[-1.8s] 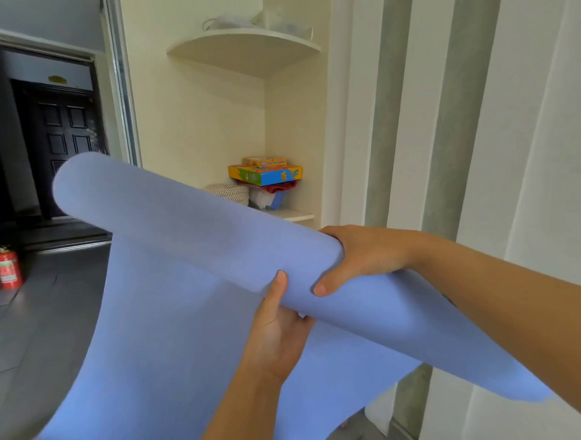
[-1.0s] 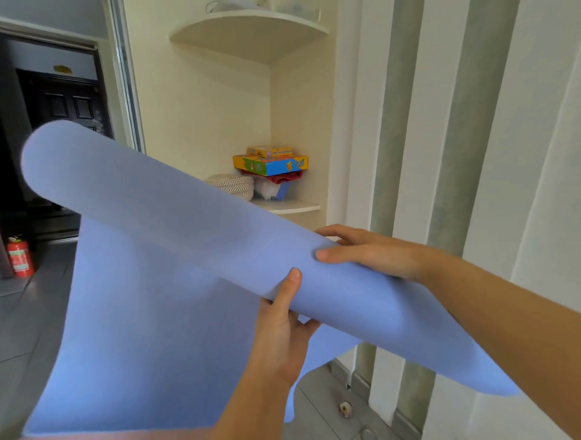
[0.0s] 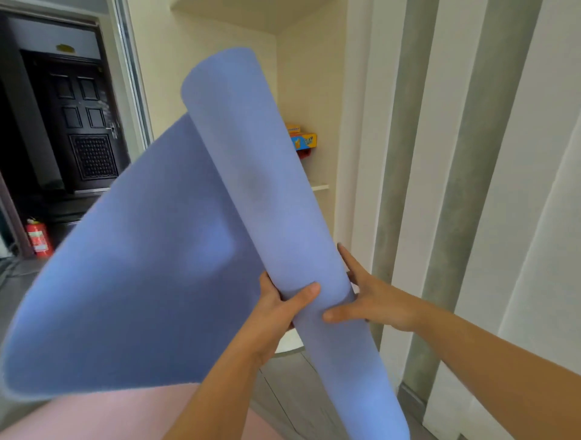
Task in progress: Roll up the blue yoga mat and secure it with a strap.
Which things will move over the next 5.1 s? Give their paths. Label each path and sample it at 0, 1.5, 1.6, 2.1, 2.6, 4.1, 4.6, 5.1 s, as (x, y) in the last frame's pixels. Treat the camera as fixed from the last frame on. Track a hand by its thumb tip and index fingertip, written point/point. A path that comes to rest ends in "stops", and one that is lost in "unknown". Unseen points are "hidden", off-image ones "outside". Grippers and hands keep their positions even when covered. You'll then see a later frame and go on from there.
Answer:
blue yoga mat: (300, 259) (311, 240) (309, 243) (295, 239) (269, 233) (295, 263) (299, 268) (309, 360)
left hand: (319, 286)/(289, 256) (286, 251)/(283, 223) (288, 249)/(278, 217) (252, 251)/(261, 211) (229, 210)/(262, 206) (257, 253)/(257, 223) (287, 255)/(270, 220) (303, 357)/(287, 306)
right hand: (320, 321)/(323, 251) (333, 259)/(320, 209) (325, 263)/(318, 213) (319, 250)/(313, 202) (295, 235)/(307, 213) (323, 251)/(327, 230) (317, 265)/(323, 219) (348, 291)/(327, 307)

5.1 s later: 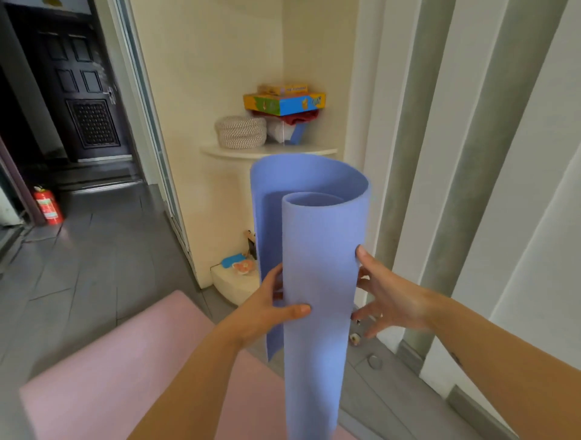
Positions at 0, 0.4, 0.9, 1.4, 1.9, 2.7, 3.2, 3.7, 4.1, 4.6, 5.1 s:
blue yoga mat: (318, 313) (313, 366) (319, 359) (324, 354) (323, 368) (327, 384) (335, 404) (340, 399) (338, 381) (374, 381) (378, 354)
left hand: (312, 309)/(295, 263) (305, 388)/(291, 330) (305, 297)/(312, 316) (312, 314)/(315, 314) (317, 344)/(318, 324) (328, 358)/(331, 348) (329, 375)/(337, 371) (320, 322)/(313, 303) (302, 341)/(309, 337) (350, 361)/(376, 345) (364, 318)/(381, 308)
right hand: (359, 246)/(336, 265) (354, 300)/(334, 352) (350, 286)/(328, 305) (340, 295)/(330, 296) (336, 322)/(323, 328) (346, 336)/(322, 349) (327, 371)/(317, 357) (341, 358)/(342, 349) (342, 329)/(352, 327) (364, 322)/(372, 322) (399, 338)/(400, 338)

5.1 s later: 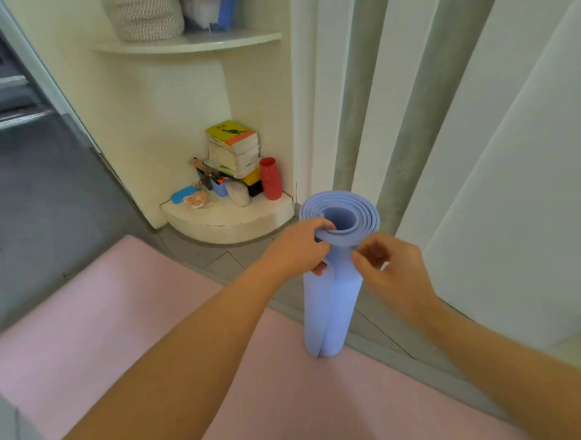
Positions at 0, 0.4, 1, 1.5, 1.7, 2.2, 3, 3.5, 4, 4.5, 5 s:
blue yoga mat: (334, 277) (336, 270) (340, 271) (365, 266) (405, 261) outside outside outside (460, 337) (414, 327) (415, 320)
black elastic strap: hidden hidden hidden hidden hidden hidden outside outside (507, 286) (434, 273) (432, 259)
left hand: (318, 241)/(336, 228) (329, 228)/(344, 215) (332, 245)/(342, 221) (369, 223)/(377, 188) (400, 230)/(423, 187) outside outside outside (469, 305)/(463, 273) (423, 300)/(413, 254) (425, 294)/(430, 263)
right hand: (355, 258)/(357, 258) (335, 271)/(341, 274) (334, 251)/(360, 213) (380, 245)/(390, 211) (428, 252)/(440, 213) outside outside outside (501, 287)/(506, 307) (432, 303)/(423, 263) (421, 301)/(419, 252)

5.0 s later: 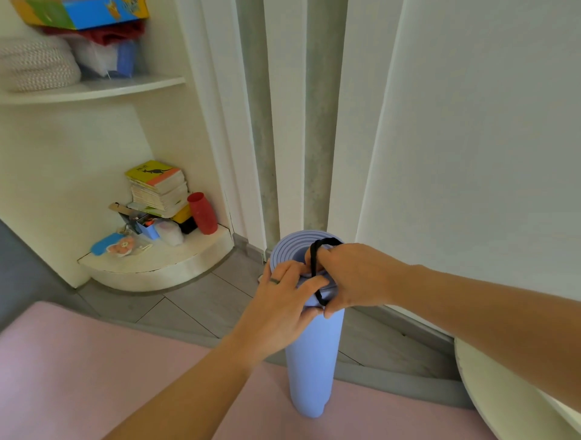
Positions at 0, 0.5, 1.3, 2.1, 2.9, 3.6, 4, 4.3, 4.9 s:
blue yoga mat: (314, 331) (314, 325) (312, 315) (306, 324) (310, 325) (303, 325) (301, 315) (302, 312) (304, 305)
black elastic strap: (322, 270) (317, 270) (315, 268) (314, 281) (310, 316) (310, 307) (310, 299) (311, 298) (301, 342)
left hand: (321, 304)/(321, 274) (324, 298)/(308, 276) (279, 282)/(259, 295) (318, 226)/(313, 238) (277, 286)/(287, 295) (307, 257)/(307, 255) (305, 261)/(289, 271) (302, 260)/(288, 270) (307, 259)/(290, 267)
right hand: (317, 312)/(312, 266) (321, 285)/(311, 263) (328, 279)/(311, 244) (317, 313)/(305, 277) (333, 306)/(320, 270) (311, 302)/(307, 253) (322, 272)/(318, 280) (327, 268)/(327, 276) (333, 333)/(332, 341)

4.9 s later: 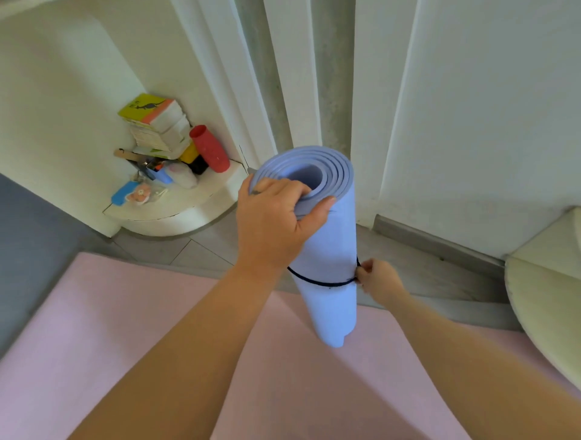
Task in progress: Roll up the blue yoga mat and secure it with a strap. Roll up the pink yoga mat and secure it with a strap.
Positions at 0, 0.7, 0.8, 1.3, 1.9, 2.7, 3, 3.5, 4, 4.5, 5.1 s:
blue yoga mat: (320, 249) (342, 251) (339, 252) (351, 253) (357, 255) (410, 199) (409, 189) (397, 172) (389, 169) (381, 175) (381, 175)
black elastic strap: (324, 282) (340, 271) (340, 271) (348, 279) (351, 301) (413, 235) (413, 213) (394, 192) (384, 190) (377, 184) (377, 184)
left hand: (320, 190)/(299, 203) (271, 199)/(270, 188) (300, 234)/(306, 239) (306, 247)/(302, 260) (298, 249)/(301, 245) (398, 168)/(419, 128) (419, 142)/(432, 103) (418, 113)/(421, 84) (407, 109)/(415, 65) (321, 190)/(327, 160) (404, 372)/(418, 359)
right hand: (361, 270)/(360, 278) (331, 224)/(342, 165) (323, 226)/(336, 170) (337, 228)/(358, 185) (357, 235)/(370, 196) (486, 128)/(442, 119) (438, 170)/(439, 110) (439, 121)/(434, 83) (422, 121)/(429, 55) (359, 187)/(349, 181) (434, 403)/(425, 395)

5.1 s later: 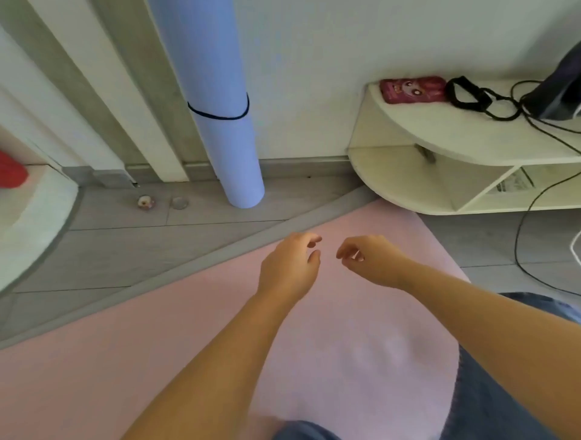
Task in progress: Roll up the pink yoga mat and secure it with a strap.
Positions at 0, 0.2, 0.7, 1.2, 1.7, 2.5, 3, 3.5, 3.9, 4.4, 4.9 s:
pink yoga mat: (272, 349) (272, 349) (272, 349) (383, 312) (395, 323) (200, 429) outside (194, 397) outside hidden hidden
left hand: (314, 246)/(319, 232) (381, 268)/(382, 258) (455, 313)/(451, 305) (461, 316)/(452, 306) (517, 300)/(454, 276) (312, 367)/(306, 301) (253, 353)/(246, 318) (168, 291)/(147, 275) unknown
right hand: (345, 258)/(337, 259) (419, 278)/(411, 277) (498, 327)/(500, 311) (490, 331)/(496, 319) (478, 316)/(459, 315) (357, 277)/(318, 238) (284, 270)/(274, 251) (207, 242)/(216, 216) outside unknown

